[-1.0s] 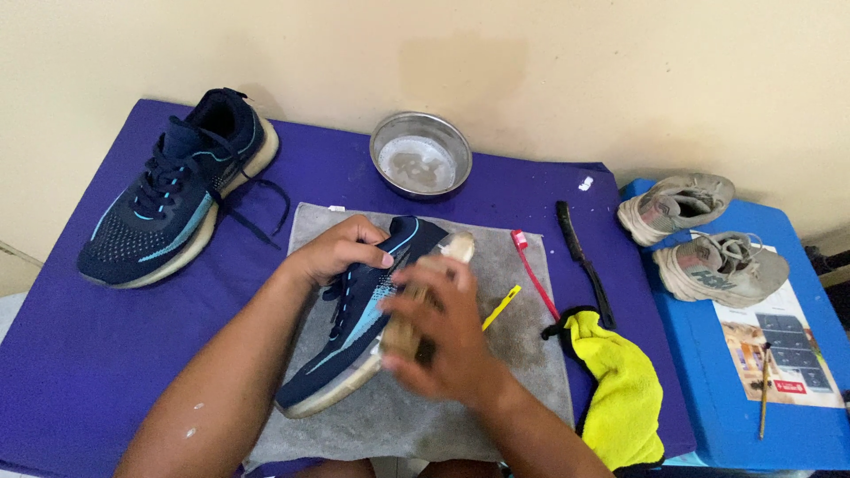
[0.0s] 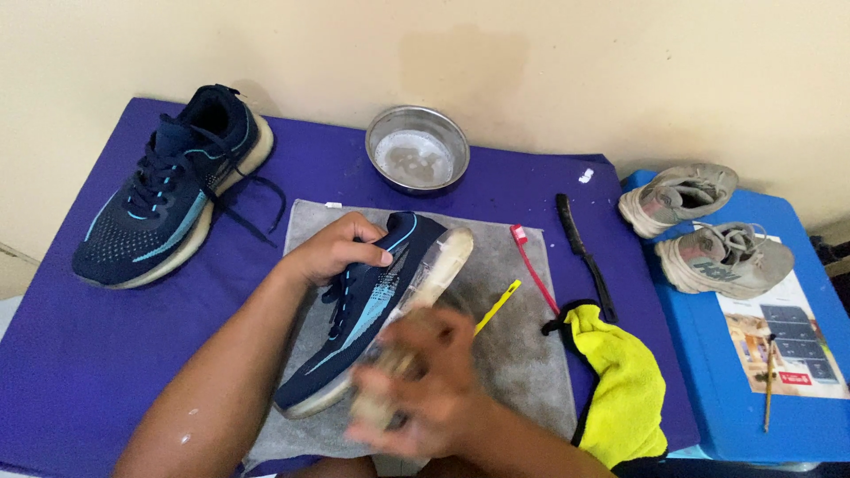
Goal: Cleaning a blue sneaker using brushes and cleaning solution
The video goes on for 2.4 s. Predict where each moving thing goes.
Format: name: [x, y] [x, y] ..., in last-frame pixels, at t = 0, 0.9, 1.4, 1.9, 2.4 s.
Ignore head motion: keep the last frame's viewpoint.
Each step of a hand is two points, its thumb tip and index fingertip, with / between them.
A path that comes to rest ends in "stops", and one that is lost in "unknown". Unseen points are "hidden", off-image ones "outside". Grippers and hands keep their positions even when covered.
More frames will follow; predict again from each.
wooden scrub brush: [394, 372] [362, 387] [358, 392] [342, 397] [319, 427]
right hand: [347, 430]/[357, 378] [312, 439]/[315, 393] [323, 431]/[318, 391] [304, 430]/[295, 403] outside/[276, 443]

